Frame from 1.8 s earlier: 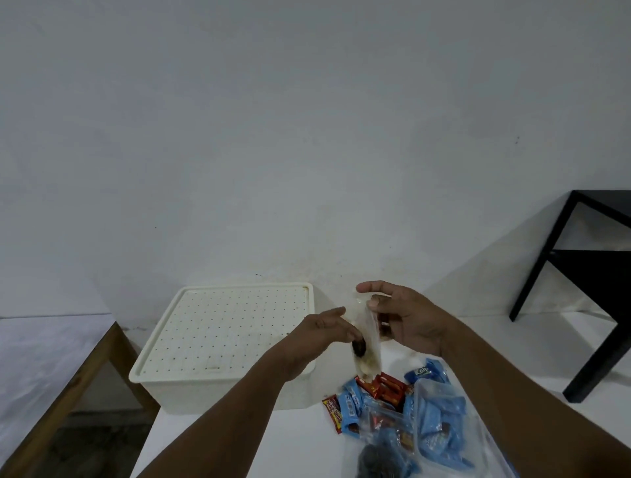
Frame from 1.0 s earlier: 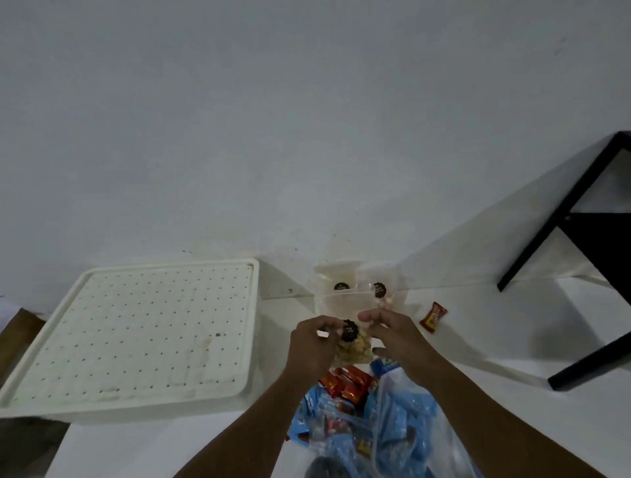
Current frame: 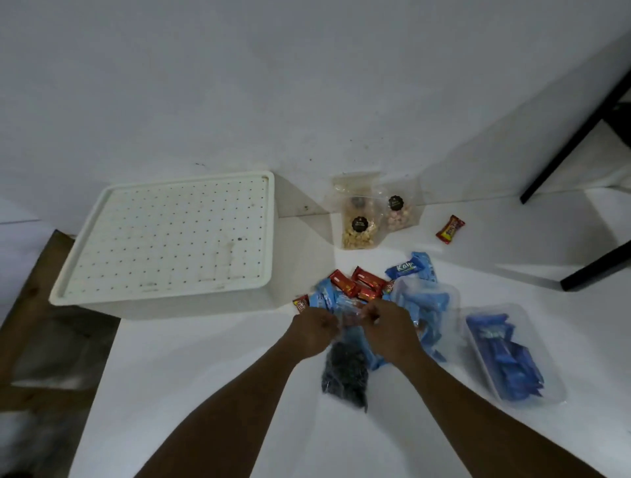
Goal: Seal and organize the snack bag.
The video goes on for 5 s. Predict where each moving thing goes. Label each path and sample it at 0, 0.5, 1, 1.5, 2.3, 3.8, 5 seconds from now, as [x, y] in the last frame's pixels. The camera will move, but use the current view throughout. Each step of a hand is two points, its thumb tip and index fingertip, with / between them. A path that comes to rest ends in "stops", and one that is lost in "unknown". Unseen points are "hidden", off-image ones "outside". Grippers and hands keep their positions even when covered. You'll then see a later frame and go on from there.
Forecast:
clear bag of dark snacks: [346, 363] [339, 372] [334, 350] [338, 343] [315, 336] [423, 295] [457, 236]
left hand: [336, 328]/[337, 334] [339, 345]/[327, 342] [318, 328]/[316, 329] [309, 288]/[306, 294] [311, 290]/[305, 298] [405, 229]/[411, 247] [443, 230]/[442, 223]
right hand: [367, 317]/[361, 323] [357, 361]/[358, 355] [370, 312]/[362, 324] [371, 275]/[378, 299] [325, 277]/[327, 291] [444, 211]/[424, 236] [448, 167]/[436, 157]

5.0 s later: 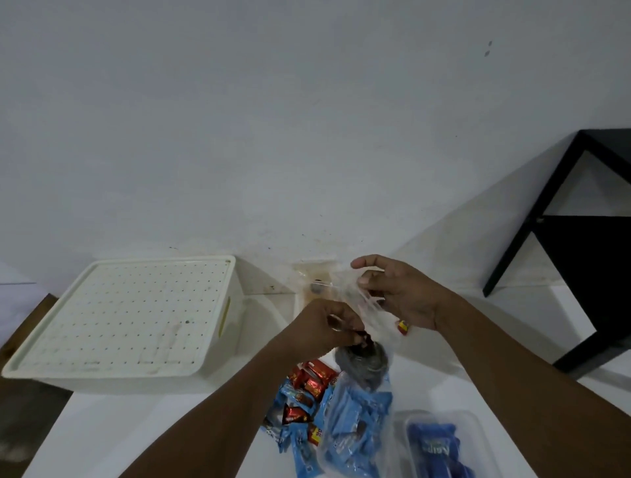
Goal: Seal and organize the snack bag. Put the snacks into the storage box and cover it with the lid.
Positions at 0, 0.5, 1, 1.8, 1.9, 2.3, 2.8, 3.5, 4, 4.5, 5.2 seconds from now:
clear bag of dark snacks: [363, 350] [350, 326] [347, 315] [286, 328] [286, 328] [286, 328] [286, 328] [286, 328] [286, 328] [286, 328] [344, 317]
white perforated lid: [133, 314] [133, 314] [133, 314] [145, 316] [145, 319] [142, 315] [95, 386] outside [256, 477] [256, 477] hidden
left hand: [360, 338]/[360, 331] [341, 317]/[343, 312] [326, 316]/[327, 306] [73, 353]/[66, 337] [67, 354]/[62, 338] [59, 346]/[50, 326] outside outside outside [251, 379]/[260, 351] [307, 333]/[320, 315]
right hand: [360, 280]/[351, 270] [360, 308]/[354, 307] [354, 305]/[352, 302] [172, 338]/[198, 318] [174, 338]/[203, 313] [167, 333]/[201, 307] [133, 433]/[175, 387] outside outside [326, 387]/[330, 372] [351, 328]/[347, 315]

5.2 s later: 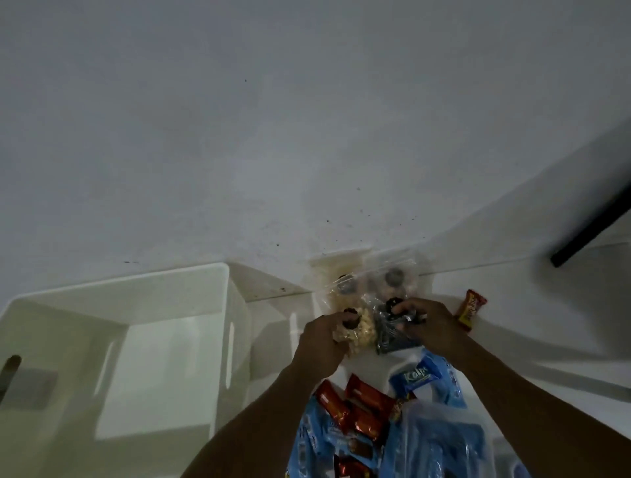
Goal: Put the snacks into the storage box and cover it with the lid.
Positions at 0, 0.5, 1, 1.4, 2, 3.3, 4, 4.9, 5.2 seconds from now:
clear bag of pale yellow snacks: [356, 325] [206, 303] [115, 348] [170, 324] stops
clear bag of dark snacks: [394, 321] [280, 294] [159, 336] [187, 321] [201, 313] stops
clear bag of orange snacks: [343, 287] [343, 287] [343, 287] [343, 287] [343, 287] [281, 285] [127, 365] [156, 353] [156, 353]
clear bag of pink snacks: [395, 281] [395, 281] [395, 281] [395, 281] [395, 281] [340, 273] [162, 352] [200, 349] [200, 349]
left hand: [342, 345]/[355, 317] [196, 327]/[212, 293] [101, 367]/[119, 340] [158, 348]/[178, 319] [229, 329]/[240, 315] [276, 304]/[288, 265] [110, 385]/[135, 349] [157, 389]/[169, 367] outside
right hand: [401, 330]/[394, 315] [293, 301]/[287, 282] [181, 339]/[164, 330] [188, 325]/[199, 314] [288, 334]/[286, 327] [354, 278]/[349, 270] [181, 358]/[173, 346] [240, 390]/[225, 389] outside

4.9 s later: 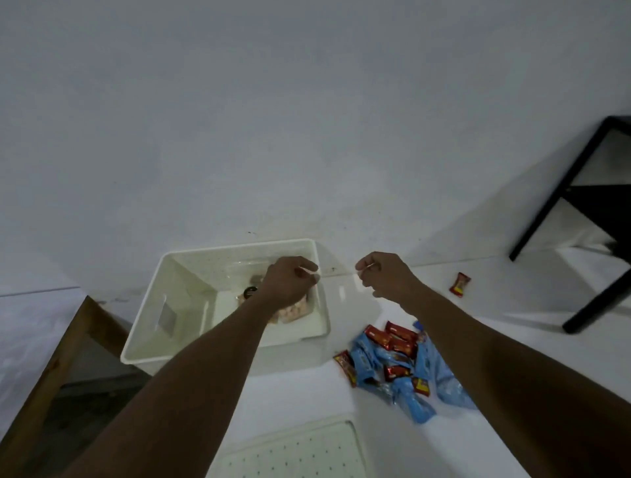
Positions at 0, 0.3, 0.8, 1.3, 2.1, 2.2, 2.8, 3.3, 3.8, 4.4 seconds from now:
clear tub of light blue packets: [452, 376] [452, 376] [458, 363] [541, 388] [432, 309] [396, 295] [197, 299] [203, 317] [193, 319] [193, 319]
clear tub of dark blue packets: hidden [553, 405] [553, 405] [553, 405] [447, 341] [409, 329] [204, 332] [205, 350] [211, 341] [217, 330]
bunch of red and blue wrapped snacks: [386, 356] [386, 356] [386, 356] [386, 356] [386, 356] [386, 356] [386, 356] [386, 356] [386, 356] [407, 347]
left hand: [315, 279]/[316, 272] [418, 352]/[419, 347] [465, 392]/[459, 369] [574, 423]/[545, 381] [456, 337]/[415, 281] [417, 325]/[376, 268] [186, 325]/[173, 276] [201, 331]/[189, 301] [254, 302]/[247, 278] [412, 365]/[393, 325]
right hand: [364, 275]/[358, 274] [481, 357]/[472, 353] [511, 382]/[498, 373] [593, 406]/[588, 386] [471, 306]/[468, 290] [429, 291]/[427, 274] [210, 302]/[213, 282] [209, 329]/[212, 310] [278, 290]/[272, 281] [438, 352]/[431, 320]

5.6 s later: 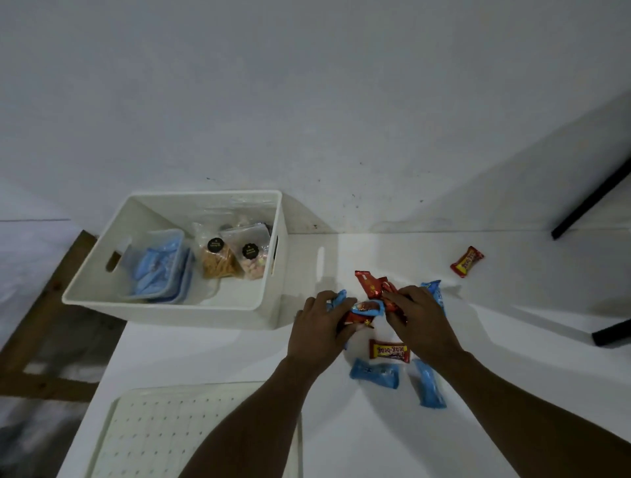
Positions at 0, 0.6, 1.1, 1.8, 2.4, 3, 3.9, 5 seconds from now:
bunch of red and blue wrapped snacks: [369, 304] [206, 241] [215, 282] [225, 292] stops
red and yellow wrapped bar: [389, 351] [389, 351] [389, 351] [389, 351] [395, 336] [407, 271] [340, 244] hidden
light blue snack packet: [375, 374] [375, 374] [375, 374] [375, 374] hidden hidden [324, 301] hidden
light blue snack packet: [434, 294] [434, 294] [434, 294] [434, 294] [431, 307] [445, 252] [373, 241] [230, 269]
left hand: [360, 325]/[351, 298] [180, 265]/[177, 235] [201, 283]/[209, 266] [336, 340]/[337, 314] [386, 358]/[397, 335] [403, 281]/[405, 269] [336, 251]/[343, 235] [201, 271]/[210, 266]
right hand: [390, 312]/[387, 295] [226, 260]/[224, 244] [210, 277]/[211, 271] [376, 341]/[381, 321] [448, 359]/[437, 339] [458, 270]/[451, 254] [394, 265]/[376, 251] [207, 273]/[205, 261]

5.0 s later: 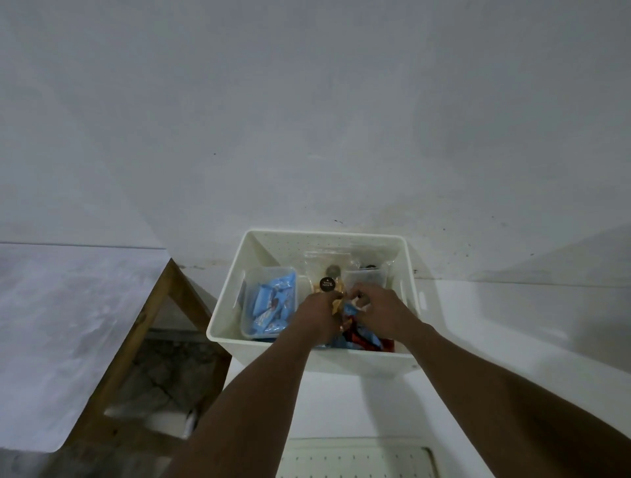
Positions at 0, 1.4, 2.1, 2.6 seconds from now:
white perforated lid: [355, 461] outside [331, 380] [325, 290]
left hand: [343, 311]/[348, 306] outside outside/[204, 438] [254, 327]/[233, 306]
right hand: [353, 314]/[348, 301] outside [458, 452]/[464, 423] [403, 333]/[411, 313]

